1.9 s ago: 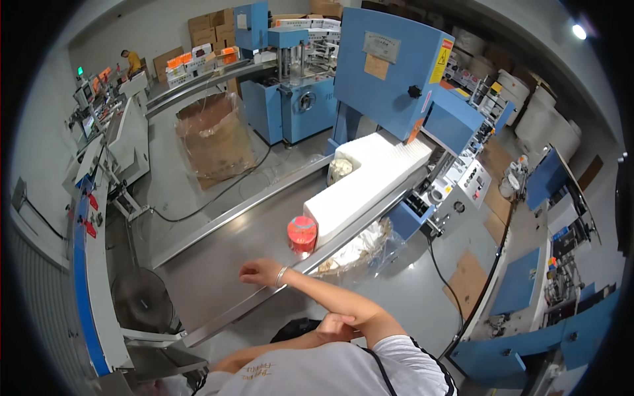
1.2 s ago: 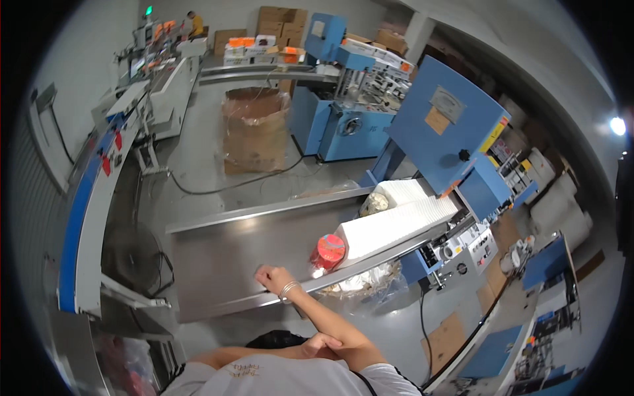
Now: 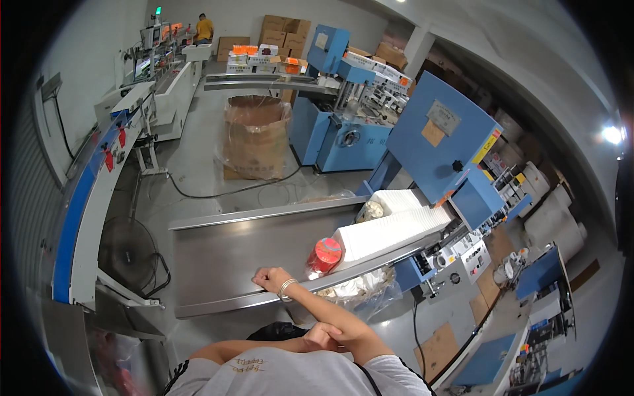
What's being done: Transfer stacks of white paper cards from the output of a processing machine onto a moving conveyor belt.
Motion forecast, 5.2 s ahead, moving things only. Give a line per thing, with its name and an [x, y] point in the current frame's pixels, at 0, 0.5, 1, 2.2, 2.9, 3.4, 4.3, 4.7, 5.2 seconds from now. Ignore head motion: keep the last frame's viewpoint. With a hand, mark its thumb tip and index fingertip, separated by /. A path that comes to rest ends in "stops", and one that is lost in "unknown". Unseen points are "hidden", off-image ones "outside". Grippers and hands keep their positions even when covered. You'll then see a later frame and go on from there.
left hand: [341, 334]/[356, 329] [345, 324]/[359, 316] [339, 321]/[358, 318] [337, 321]/[353, 322] [348, 326]/[357, 323] [358, 326]/[355, 329] [470, 299]/[466, 291] [490, 298]/[482, 292] [493, 289]/[491, 280]
right hand: [255, 279]/[259, 280] [252, 281]/[254, 282] [248, 285]/[251, 285] [248, 288]/[247, 286] [250, 287]/[250, 285] stops

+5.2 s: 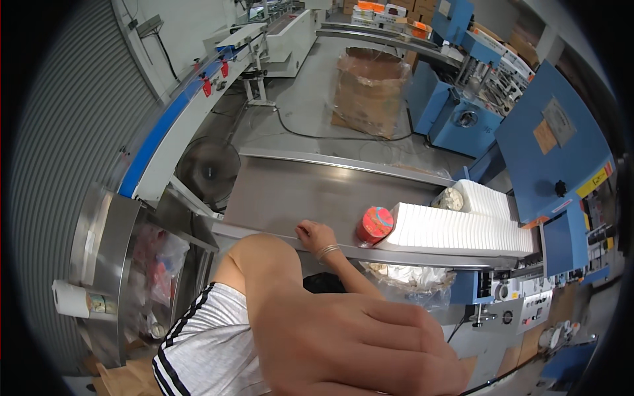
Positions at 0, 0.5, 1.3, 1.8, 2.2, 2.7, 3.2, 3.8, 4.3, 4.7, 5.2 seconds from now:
red cylindrical can: [374, 225] [374, 225] [369, 219] [370, 181] stops
long row of white paper cards: [451, 230] [451, 230] [451, 230] [451, 230] [451, 230] [451, 230] [451, 230] [451, 230] [451, 230] [442, 231] [437, 229]
left hand: outside [441, 390]/[462, 388] [351, 225]/[359, 192] [360, 225]/[362, 204] [363, 249]/[370, 227] [374, 244]/[369, 224] [377, 246]/[371, 223] [379, 245]/[371, 224] [384, 244]/[374, 224] [396, 224]/[380, 214] [403, 228]/[383, 212]
right hand: [297, 230]/[301, 229] [298, 228]/[300, 227] [368, 230]/[372, 217] [376, 246]/[377, 232] [471, 254]/[478, 251] [490, 255]/[503, 252] [493, 256]/[500, 248] [493, 255]/[497, 249] [496, 250]/[496, 249] [491, 242]/[494, 251] [485, 239]/[488, 246]

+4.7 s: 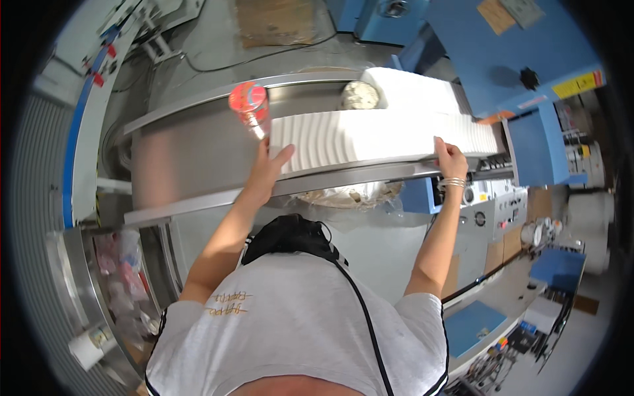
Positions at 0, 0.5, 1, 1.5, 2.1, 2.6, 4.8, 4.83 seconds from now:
red cylindrical can: [250, 104] [250, 104] [250, 104] [250, 104] [238, 95] [398, 113] [401, 138] [401, 138]
long row of white paper cards: [355, 139] [349, 137] [298, 141] [242, 143] [260, 142] [262, 139] [192, 154] [190, 155]
left hand: [289, 145]/[275, 135] [301, 146]/[280, 131] [241, 156]/[227, 136] [184, 167]/[173, 157] [190, 162]/[179, 154] [185, 164]/[175, 154] [153, 161]/[161, 150] [155, 162]/[163, 150]
right hand: [436, 139]/[444, 148] [426, 137]/[435, 142] [367, 147]/[386, 143] [311, 135]/[334, 118] [231, 110]/[249, 84] [380, 115]/[417, 97] [261, 140]/[279, 123] [256, 141]/[275, 122]

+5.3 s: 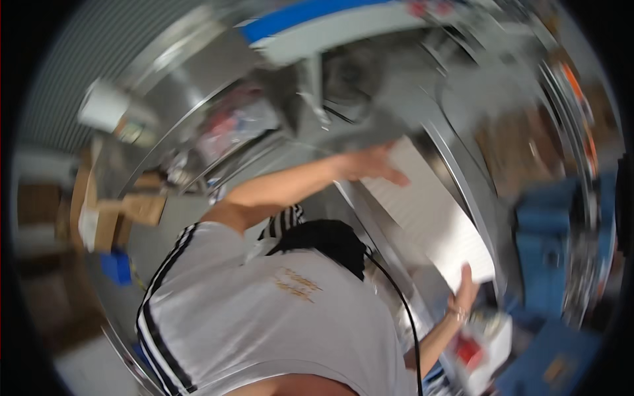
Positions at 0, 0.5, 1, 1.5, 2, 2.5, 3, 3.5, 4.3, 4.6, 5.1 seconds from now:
long row of white paper cards: [436, 213] [265, 78] [182, 90] [183, 83] [185, 78] [173, 75] [178, 73] [182, 84] [176, 89] [175, 87] [180, 82]
left hand: [403, 181]/[399, 135] [208, 90]/[208, 72] [151, 117]/[157, 124] [168, 104]/[179, 118] [210, 79]/[220, 76] [211, 76]/[220, 72] [222, 58]/[228, 59] [179, 58]/[178, 75] [201, 56]/[184, 57] [233, 60]/[211, 48] [230, 60]/[223, 50]
right hand: [465, 262]/[471, 256] [342, 81]/[357, 67] [205, 51]/[211, 49] [182, 49]/[186, 51] [146, 113]/[142, 114] [169, 55]/[159, 49] [244, 58]/[236, 50] [240, 54]/[234, 55] [242, 55]/[237, 54] [241, 59]/[236, 57] [241, 53]/[236, 49]

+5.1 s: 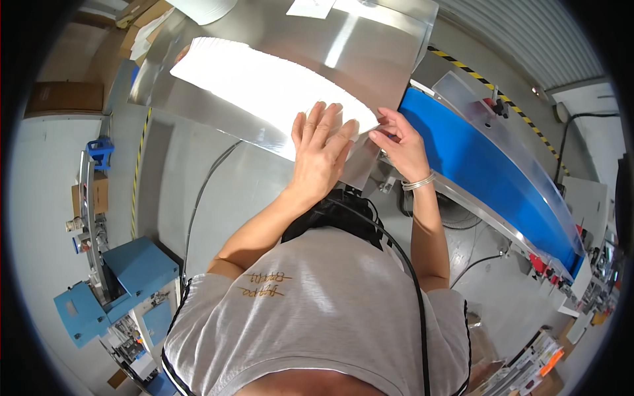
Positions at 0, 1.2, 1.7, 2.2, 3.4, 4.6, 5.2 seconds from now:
long row of white paper cards: [272, 94] [268, 92] [278, 87] [268, 84] [255, 82] [248, 74] [248, 76]
small white paper stack: [363, 125] [493, 172] [493, 172] [493, 172] hidden hidden hidden
small white paper stack: hidden [356, 127] [448, 135] [514, 186] [514, 186] hidden hidden
small white paper stack: hidden hidden hidden [357, 132] [533, 212] [533, 212] hidden
small white paper stack: hidden hidden hidden hidden [446, 133] [568, 239] [568, 239]
small white paper stack: hidden hidden hidden hidden hidden [307, 99] [538, 186]
left hand: [345, 144]/[353, 124] [332, 141]/[344, 127] [315, 129]/[324, 112] [321, 140]/[336, 124] [304, 120]/[314, 106] [303, 121]/[314, 104] [293, 113]/[305, 101]
right hand: [373, 133]/[378, 112] [444, 141]/[461, 124] [457, 128]/[462, 137] [362, 138]/[366, 110] [460, 127]/[471, 136] [343, 123]/[345, 98] [406, 119]/[422, 99]

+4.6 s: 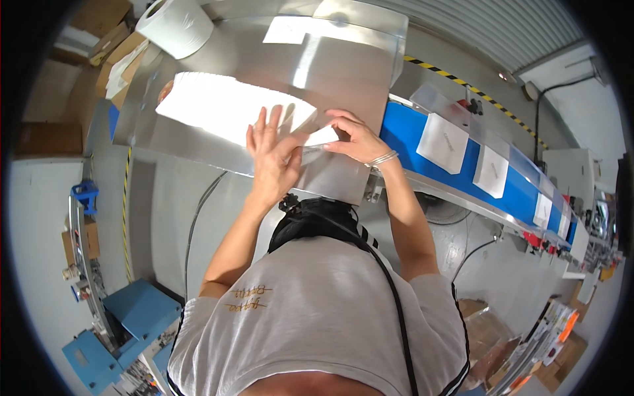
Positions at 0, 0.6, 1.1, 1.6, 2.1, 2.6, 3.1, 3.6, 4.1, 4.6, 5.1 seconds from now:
long row of white paper cards: [236, 109] [235, 111] [228, 109] [223, 105] [224, 105] [216, 106] [216, 106] [216, 105] [210, 103] [211, 103] [206, 100]
small white paper stack: [319, 139] [517, 183] [517, 183] [517, 183] [517, 183] [517, 183] [517, 183] hidden hidden hidden hidden
small white paper stack: hidden [308, 132] [383, 122] [486, 163] [486, 163] [486, 163] [486, 163] [486, 163] [486, 163] hidden hidden
small white paper stack: hidden hidden hidden [265, 115] [413, 133] [527, 200] stops
small white paper stack: hidden hidden hidden hidden hidden [277, 120] [485, 170] stops
small white paper stack: hidden hidden hidden hidden hidden hidden [285, 124] [359, 126] [510, 183] stops
small white paper stack: hidden hidden hidden hidden hidden hidden hidden hidden [232, 116] [403, 128] [383, 120]
left hand: [294, 150]/[303, 132] [283, 143]/[293, 130] [274, 137]/[279, 117] [279, 142]/[286, 126] [268, 135]/[276, 122] [264, 132]/[265, 111] [262, 135]/[275, 120] [251, 130]/[258, 112] [256, 134]/[267, 119] [245, 125]/[250, 110] [255, 127]/[254, 108]
right hand: [330, 145]/[328, 121] [387, 132]/[400, 111] [403, 120]/[407, 125] [316, 140]/[315, 115] [424, 130]/[445, 127] [338, 125]/[343, 120] [340, 130]/[346, 100] [384, 121]/[387, 122] [301, 129]/[300, 100] [419, 125]/[433, 127] [289, 128]/[287, 108]

